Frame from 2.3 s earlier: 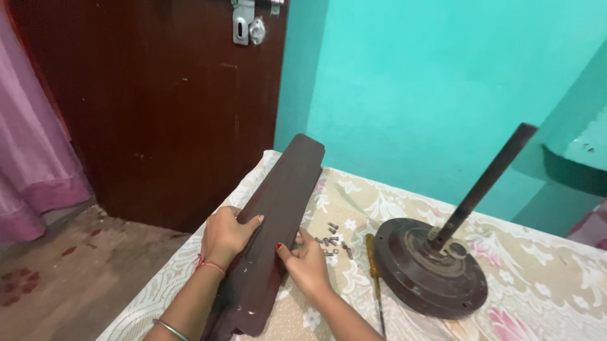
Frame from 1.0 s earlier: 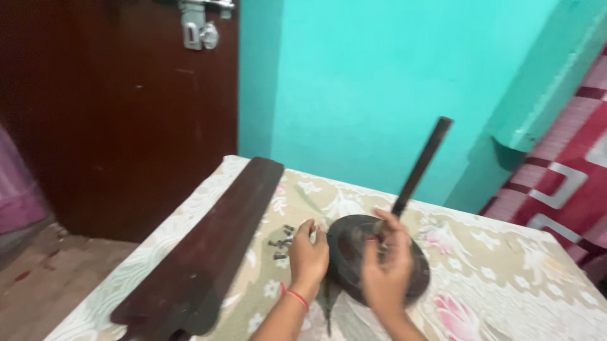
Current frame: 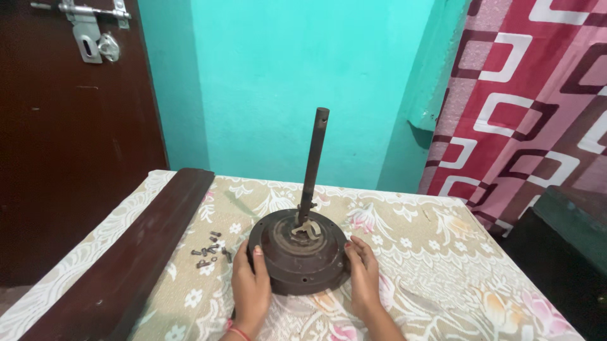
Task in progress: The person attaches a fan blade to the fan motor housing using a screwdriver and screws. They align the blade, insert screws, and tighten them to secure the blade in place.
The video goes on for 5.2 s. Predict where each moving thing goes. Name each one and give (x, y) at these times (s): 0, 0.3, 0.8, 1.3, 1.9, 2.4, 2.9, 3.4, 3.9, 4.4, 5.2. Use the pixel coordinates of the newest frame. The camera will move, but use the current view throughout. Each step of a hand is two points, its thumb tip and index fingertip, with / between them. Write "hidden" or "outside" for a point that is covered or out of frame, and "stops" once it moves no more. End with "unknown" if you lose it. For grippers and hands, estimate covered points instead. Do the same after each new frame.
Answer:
yellow-handled screwdriver: (226, 300) (226, 300) (226, 300) (226, 300) (236, 257) (244, 226) (364, 258) (366, 245) (359, 249) (367, 255) (334, 278)
left hand: (256, 250)/(248, 240) (261, 257)/(246, 243) (263, 256)/(251, 243) (253, 249)/(250, 242) (243, 275)/(243, 259) (236, 249)/(236, 226) (307, 257)/(302, 227) (315, 256)/(273, 228) (308, 225)/(303, 210) (303, 230)/(303, 217) (303, 227)/(299, 218)
right hand: (351, 247)/(351, 240) (344, 251)/(343, 239) (343, 250)/(352, 236) (344, 254)/(357, 243) (344, 252)/(347, 239) (349, 251)/(367, 231) (360, 263)/(364, 251) (353, 263)/(352, 250) (360, 264)/(353, 259) (362, 271)/(368, 263) (339, 297)/(341, 281)

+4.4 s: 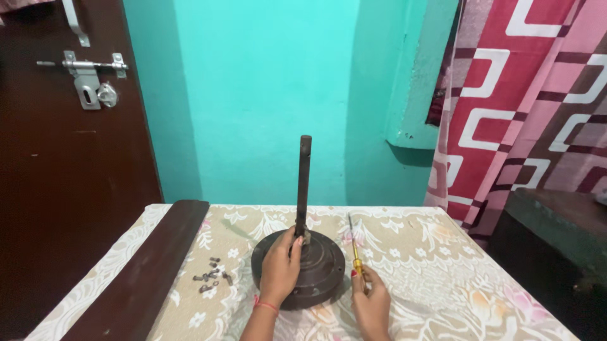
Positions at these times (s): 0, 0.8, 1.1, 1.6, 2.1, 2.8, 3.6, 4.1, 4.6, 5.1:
yellow-handled screwdriver: (357, 260) (328, 282) (328, 286) (329, 286) (329, 286) (335, 284) (335, 284) (338, 280) stops
right hand: (355, 276)/(359, 269) (335, 301)/(336, 287) (335, 304)/(335, 290) (336, 306)/(336, 290) (339, 307)/(337, 290) (348, 300)/(341, 284) (344, 303)/(341, 285) (353, 297)/(346, 289) (351, 302)/(345, 291) (356, 299)/(351, 286)

